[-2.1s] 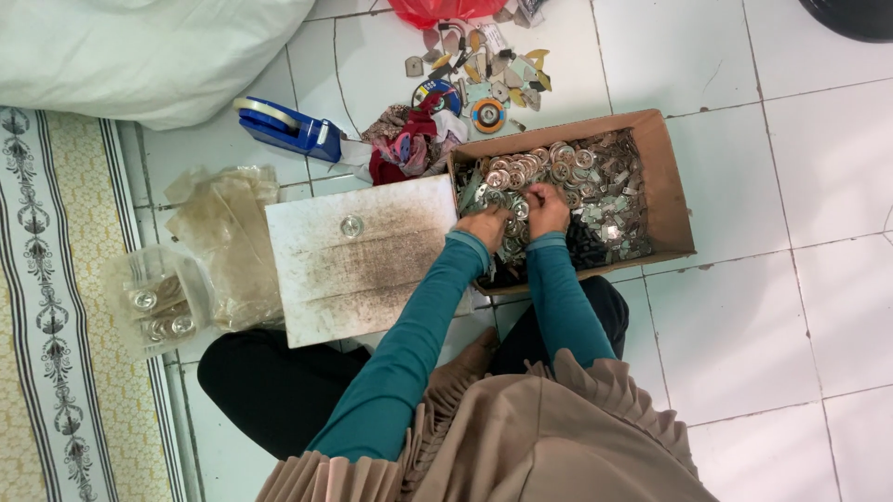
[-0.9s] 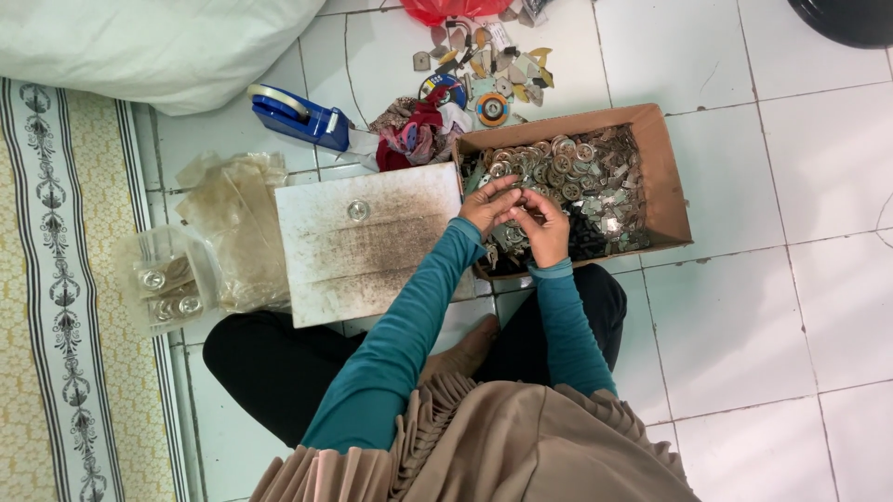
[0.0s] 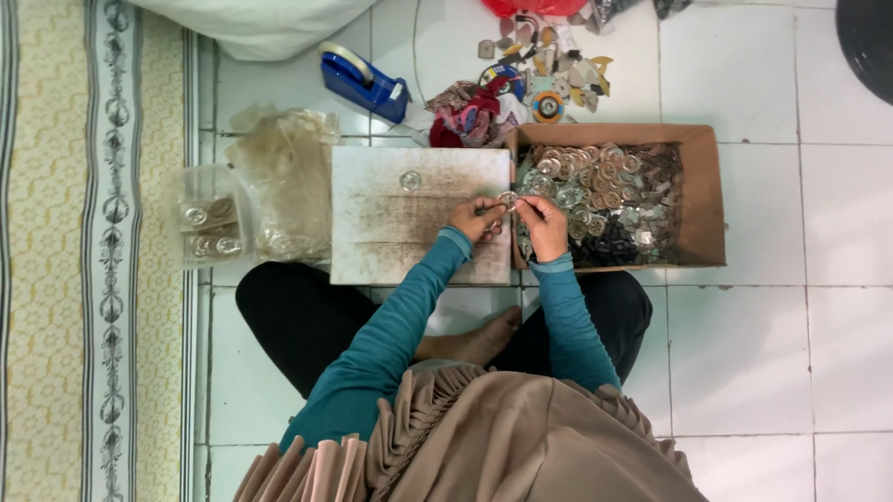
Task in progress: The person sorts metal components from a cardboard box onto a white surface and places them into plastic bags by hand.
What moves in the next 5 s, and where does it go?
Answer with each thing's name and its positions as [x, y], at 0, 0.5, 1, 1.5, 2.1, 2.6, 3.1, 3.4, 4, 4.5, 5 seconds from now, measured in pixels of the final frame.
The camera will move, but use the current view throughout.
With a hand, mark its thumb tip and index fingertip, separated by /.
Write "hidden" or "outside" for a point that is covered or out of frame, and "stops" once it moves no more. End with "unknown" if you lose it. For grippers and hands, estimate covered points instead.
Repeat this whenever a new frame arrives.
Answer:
round metal disc: [508, 202] [416, 196] stops
round metal disc: [493, 223] [394, 219] [401, 218] [410, 216] stops
round coppery metal disc: hidden hidden hidden hidden hidden hidden [568, 223] [568, 215] [558, 218] [428, 233] [403, 235]
left hand: [506, 209]/[501, 208] [404, 213]/[403, 206] [401, 214]/[398, 196] [404, 216]/[405, 203] [475, 207]/[482, 199] [558, 238]/[564, 231] [556, 219]/[559, 211] [561, 217]/[564, 204] [559, 216]/[560, 210] [421, 237]/[417, 229] [404, 236]/[395, 221]
right hand: [519, 200]/[521, 199] [422, 190]/[431, 188] [409, 196]/[420, 195] [422, 211]/[424, 206] [481, 210]/[480, 201] [577, 234]/[585, 218] [572, 219]/[575, 212] [575, 218]/[579, 207] [563, 214]/[568, 208] [434, 234]/[438, 227] [415, 229]/[418, 224]

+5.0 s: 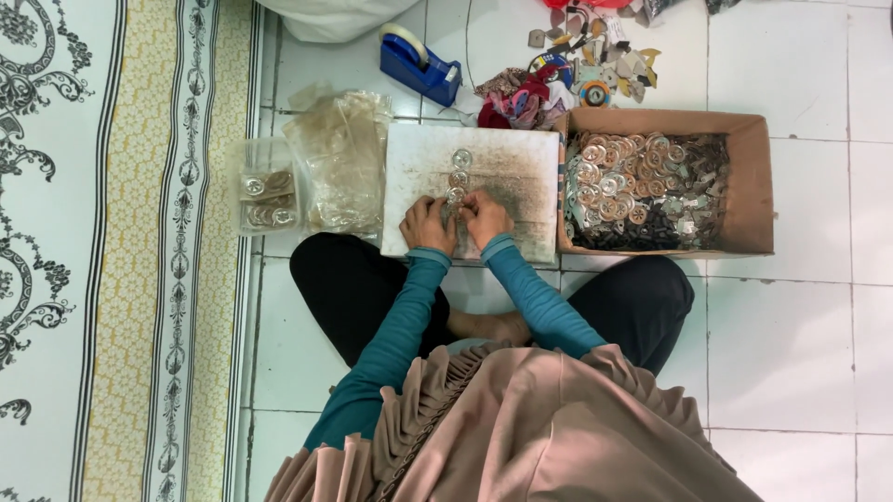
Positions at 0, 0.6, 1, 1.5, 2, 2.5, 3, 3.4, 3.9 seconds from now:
round silver metal disc: hidden hidden hidden hidden [504, 148] [475, 145] stops
left hand: [452, 215]/[444, 201] [604, 214]/[608, 204] [584, 227]/[589, 209] [598, 199]/[604, 174] [498, 148]/[500, 148] [467, 149]/[465, 151] [497, 148]/[500, 147] [621, 189]/[635, 185] [599, 207]/[606, 202]
right hand: [464, 208]/[467, 204] [617, 198]/[620, 195] [605, 210]/[615, 200] [609, 193]/[615, 190] [510, 153]/[513, 147] [480, 152]/[479, 148] [548, 139]/[544, 130] [670, 188]/[671, 180] [637, 192]/[653, 184]

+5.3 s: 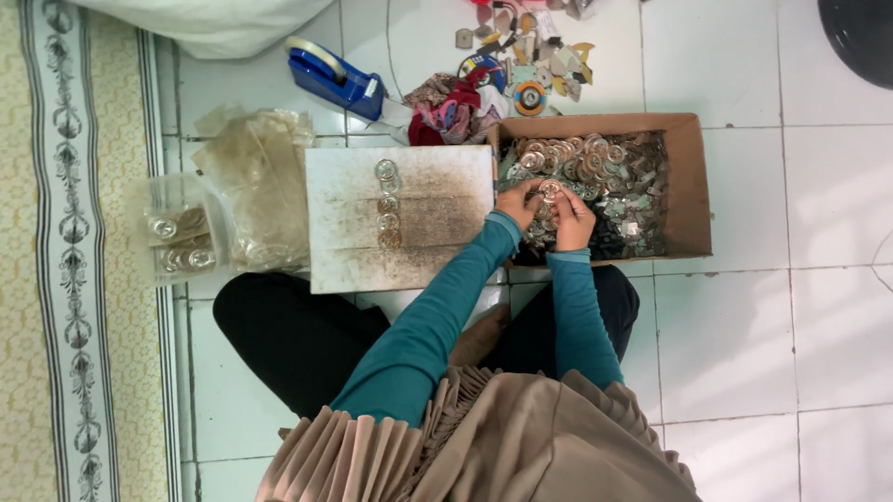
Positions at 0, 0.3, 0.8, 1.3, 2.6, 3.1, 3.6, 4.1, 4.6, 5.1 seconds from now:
round coppery metal disc: [550, 191] [474, 175] [404, 168] stops
round metal disc: hidden hidden hidden hidden [424, 201] [404, 190] stops
round silver metal disc: hidden hidden hidden hidden hidden hidden hidden hidden [503, 186] [404, 210]
left hand: [542, 192]/[541, 178] [462, 187]/[465, 166] [397, 187]/[397, 171] [496, 200]/[508, 188] [402, 210]/[411, 190] [393, 204]/[399, 191] [520, 222]/[532, 204] [516, 209]/[525, 192] [486, 195]/[493, 170] [390, 222]/[393, 199]
right hand: [558, 195]/[558, 187] [484, 173]/[486, 162] [413, 165]/[410, 153] [528, 166]/[525, 155] [431, 193]/[433, 184] [414, 181]/[421, 166] [534, 198]/[539, 186] [535, 206]/[537, 201] [505, 188]/[508, 182] [408, 206]/[410, 197]

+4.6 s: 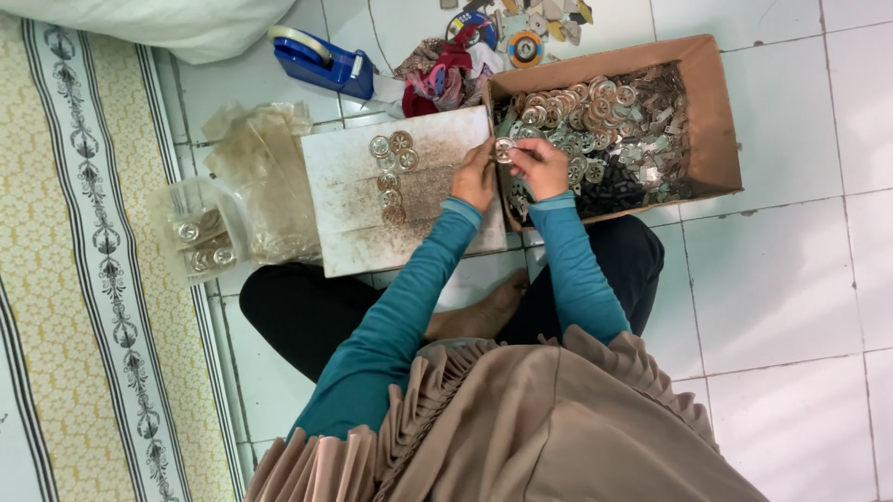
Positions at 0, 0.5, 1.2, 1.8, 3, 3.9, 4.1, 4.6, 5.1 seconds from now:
round silver metal disc: [504, 149] [410, 186] stops
round metal disc: hidden hidden hidden hidden [552, 168] [549, 162] [549, 161] [551, 162] [496, 183]
left hand: [490, 162]/[494, 135] [397, 202]/[396, 179] [519, 175]/[531, 161] [525, 200]/[527, 186] [546, 170]/[546, 164] [544, 165]/[543, 161] [546, 165]/[544, 159] [545, 165]/[545, 160] [538, 162]/[547, 149]
right hand: [509, 151]/[513, 145] [414, 185]/[415, 174] [532, 155]/[532, 143] [542, 178]/[552, 169] [561, 165]/[567, 159] [539, 177]/[557, 150] [539, 177]/[557, 152] [544, 174]/[558, 152] [555, 172]/[575, 154]

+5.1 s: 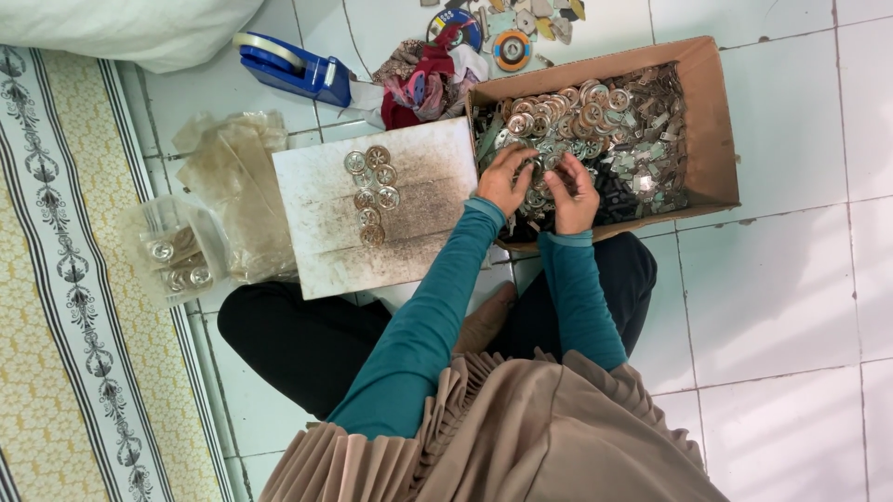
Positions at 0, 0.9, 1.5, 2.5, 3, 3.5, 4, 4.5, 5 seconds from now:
round metal disc: [484, 183] [383, 222] [391, 217] stops
round silver metal disc: hidden hidden hidden [520, 169] [401, 238] [393, 234] stops
left hand: [527, 162]/[536, 148] [379, 230]/[354, 210] [524, 177]/[532, 162] [511, 163]/[523, 149] [403, 241]/[399, 227] [393, 245]/[385, 231] [377, 262]/[371, 245] [272, 264]/[270, 251] [258, 240]/[240, 230]
right hand: [545, 172]/[566, 153] [385, 233]/[378, 211] [547, 165]/[547, 153] [524, 172]/[535, 170] [415, 231]/[421, 221] [404, 226]/[411, 213] [406, 226]/[413, 218] [291, 273]/[280, 270] [268, 267]/[265, 250]

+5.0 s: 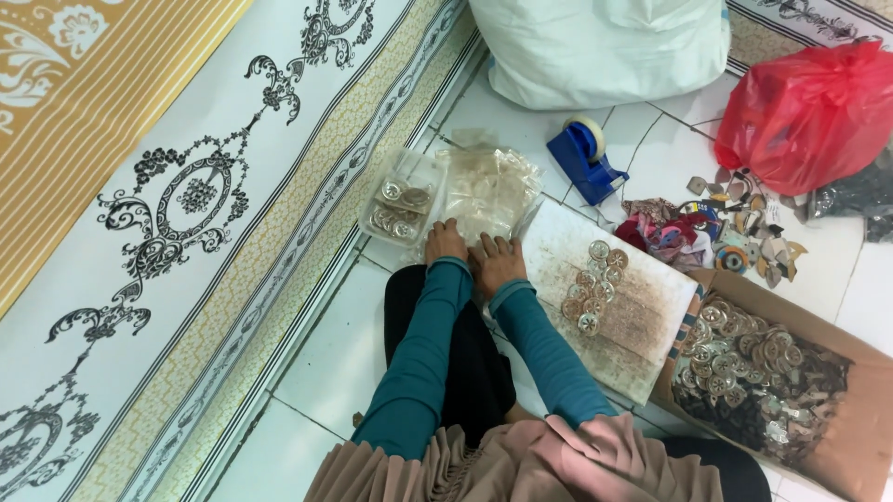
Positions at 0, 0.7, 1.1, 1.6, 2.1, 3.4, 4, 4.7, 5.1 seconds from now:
round metal disc: [593, 307] [593, 307] [593, 307] hidden hidden hidden hidden [575, 291] [575, 297]
round silver metal disc: [587, 322] [587, 322] [587, 322] hidden hidden [589, 322] [639, 344] hidden hidden
small clear plastic bag: [477, 223] [477, 239] [475, 253] [535, 277] [553, 312] [574, 369] [590, 313] [573, 280] [622, 308]
left hand: [459, 239]/[451, 222] [458, 235]/[459, 218] [450, 241]/[445, 225] [505, 302]/[493, 262] [541, 319]/[527, 332] [566, 371]/[591, 333] [588, 329]/[609, 290] [578, 290]/[594, 298] [616, 313]/[651, 303]
right hand: [473, 267]/[473, 252] [498, 267]/[482, 236] [505, 282]/[491, 247] [589, 301]/[585, 299] [594, 332]/[605, 315] [577, 325]/[593, 311] [640, 356]/[660, 341] [564, 307]/[587, 286] [577, 315]/[587, 309]

